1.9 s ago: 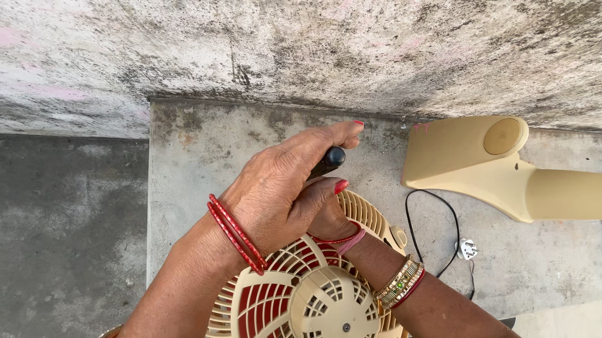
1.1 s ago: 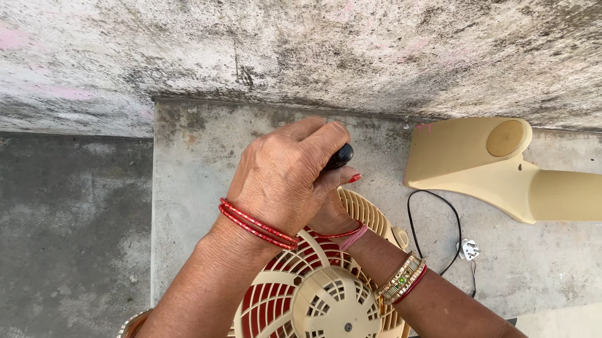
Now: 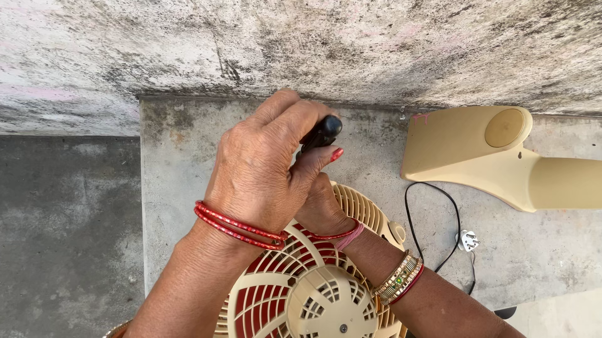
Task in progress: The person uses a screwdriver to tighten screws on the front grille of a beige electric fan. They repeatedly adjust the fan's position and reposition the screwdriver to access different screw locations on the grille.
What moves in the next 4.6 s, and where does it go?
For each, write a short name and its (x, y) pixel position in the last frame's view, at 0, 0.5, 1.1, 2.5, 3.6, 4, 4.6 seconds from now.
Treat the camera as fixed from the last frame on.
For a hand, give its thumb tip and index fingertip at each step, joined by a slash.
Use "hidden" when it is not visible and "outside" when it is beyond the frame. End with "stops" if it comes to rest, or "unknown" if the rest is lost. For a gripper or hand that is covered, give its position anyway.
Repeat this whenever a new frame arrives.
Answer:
black-handled screwdriver: (316, 138) (316, 127) (316, 141) (322, 147) (294, 118) (301, 129) (304, 142)
left hand: (334, 152)/(331, 120) (323, 142)/(328, 94) (325, 156)/(332, 115) (334, 159)/(336, 121) (310, 135)/(299, 105) (325, 144)/(307, 107) (337, 152)/(329, 111)
right hand: (287, 182)/(271, 174) (273, 189)/(273, 184) (265, 186)/(271, 160) (262, 187)/(262, 157) (268, 179)/(270, 160) (263, 178)/(269, 147) (263, 187)/(263, 162)

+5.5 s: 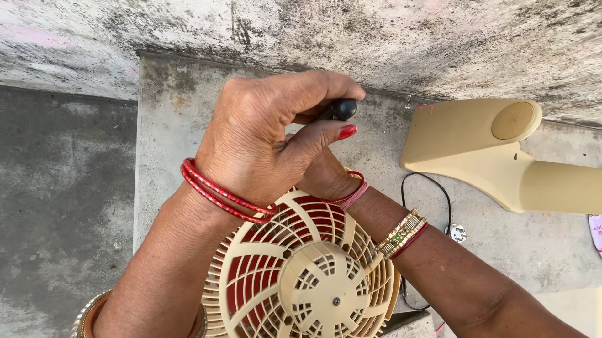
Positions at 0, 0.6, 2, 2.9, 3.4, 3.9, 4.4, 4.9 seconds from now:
black-handled screwdriver: (333, 113) (328, 102) (301, 96) (334, 102) (338, 106) (323, 125) (313, 138) (308, 131)
left hand: (344, 126)/(355, 89) (335, 114)/(353, 74) (323, 105)/(314, 63) (340, 118)/(355, 76) (334, 122)/(351, 83) (320, 87)/(345, 40) (295, 207)/(240, 145) (287, 220)/(250, 165)
right hand: (268, 165)/(266, 145) (267, 157)/(268, 137) (268, 163)/(266, 147) (263, 152)/(263, 125) (270, 159)/(265, 139) (259, 159)/(257, 146) (285, 164)/(277, 157) (281, 164)/(278, 157)

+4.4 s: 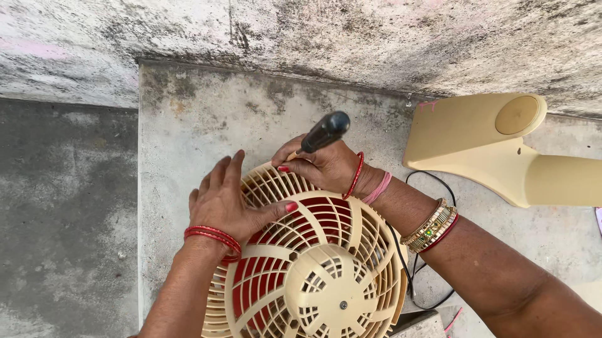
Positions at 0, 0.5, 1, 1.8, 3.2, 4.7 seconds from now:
black-handled screwdriver: (310, 143) (305, 136) (307, 146) (349, 85) (268, 147) (252, 157)
beige electric fan head with red blades: (307, 266) (306, 268) (306, 270) (305, 266) (302, 270) (317, 224)
left hand: (296, 211)/(240, 152) (289, 224)/(250, 171) (289, 224)/(251, 172) (287, 223)/(258, 172) (294, 220)/(265, 172) (265, 151)/(276, 128)
right hand: (285, 170)/(276, 164) (281, 169)/(277, 163) (277, 168)/(277, 164) (298, 138)/(293, 135) (306, 162)/(301, 160) (324, 212)/(314, 186)

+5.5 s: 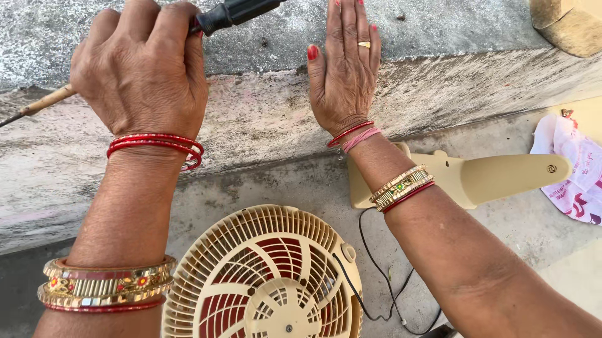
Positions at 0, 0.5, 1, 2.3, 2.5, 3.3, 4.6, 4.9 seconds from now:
black-handled screwdriver: (141, 49) (161, 31) (170, 57) (170, 36) (168, 35) (170, 41) (128, 50) (125, 92)
beige electric fan head with red blades: (263, 299) (263, 299) (263, 299) (263, 299) (263, 299) (263, 299) (263, 299) (269, 313)
small dark screw: (301, 69) (301, 69) (301, 69) (301, 69) (294, 61) (264, 30) hidden hidden
left hand: (184, 35)/(182, 28) (196, 13)/(190, 26) (206, 32)/(197, 47) (200, 10)/(194, 27) (202, 11)/(196, 26) (201, 16)/(198, 27) (212, 7)/(205, 25) (201, 40)/(197, 56)
right hand: (314, 50)/(336, 1) (322, 50)/(339, 2) (320, 68)/(336, 22) (315, 50)/(328, 9) (313, 49)/(326, 11) (270, 44)/(265, 36) (268, 245)/(268, 246) (297, 235)/(287, 236)

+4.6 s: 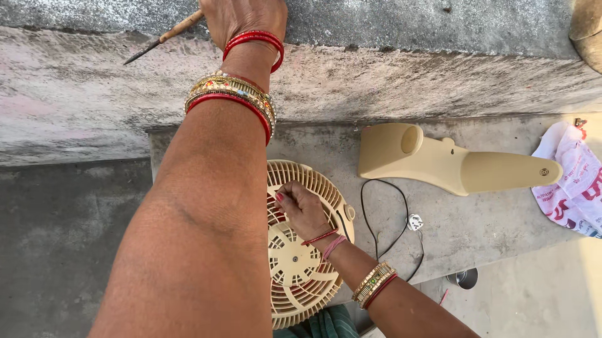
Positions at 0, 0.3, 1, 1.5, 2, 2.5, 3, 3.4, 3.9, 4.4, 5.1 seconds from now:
black-handled screwdriver: (196, 18) (193, 56) (177, 228) (184, 229) (178, 235) (178, 235) (192, 200) (213, 172) (225, 161) (222, 163) (227, 166)
beige electric fan head with red blades: (284, 244) (277, 241) (277, 238) (276, 235) (277, 232) (279, 232) (279, 236) (280, 234) (278, 238) (275, 239) (276, 244)
left hand: outside/(261, 3) (259, 23)/(252, 34) (181, 229)/(188, 227) (187, 224)/(196, 224) (182, 227)/(191, 228) (183, 227)/(189, 228) (199, 193)/(202, 194) (223, 168)/(222, 170) (235, 161)/(232, 162) (230, 164)/(228, 167) (233, 168)/(230, 172)
right hand: (281, 195)/(280, 196) (305, 192)/(296, 191) (270, 156)/(259, 151) (238, 161)/(243, 152) (244, 155)/(250, 151) (286, 144)/(294, 145) (346, 174)/(350, 175) (309, 145)/(314, 145) (315, 156)/(324, 165) (312, 158)/(321, 171) (326, 164)/(323, 160)

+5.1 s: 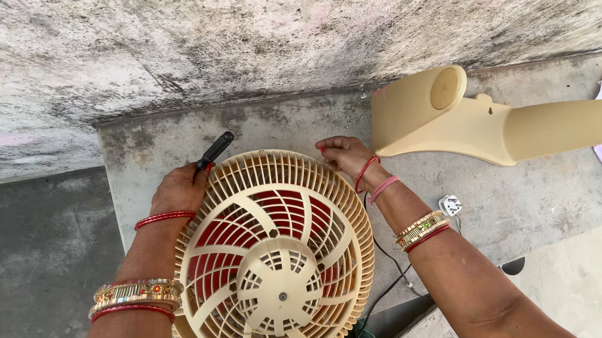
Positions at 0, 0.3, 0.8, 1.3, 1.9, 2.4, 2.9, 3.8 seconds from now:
black-handled screwdriver: (198, 169) (191, 180) (179, 204) (198, 162) (212, 171) (209, 172) (209, 171) (192, 180)
beige electric fan head with red blades: (271, 261) (276, 261) (277, 263) (263, 267) (270, 266) (272, 263) (274, 261) (286, 258)
small dark screw: hidden hidden (266, 161) (241, 145) (242, 152) hidden hidden hidden
left hand: (205, 170)/(204, 176) (198, 181)/(198, 187) (184, 201)/(183, 203) (207, 154)/(207, 146) (224, 157)/(224, 154) (219, 158)/(223, 158) (218, 160)/(221, 161) (198, 175)/(205, 173)
right hand: (323, 152)/(319, 148) (316, 151)/(305, 144) (274, 160)/(265, 153) (249, 149)/(241, 139) (251, 152)/(244, 145) (248, 153)/(241, 144) (251, 157)/(243, 146) (269, 127)/(261, 134)

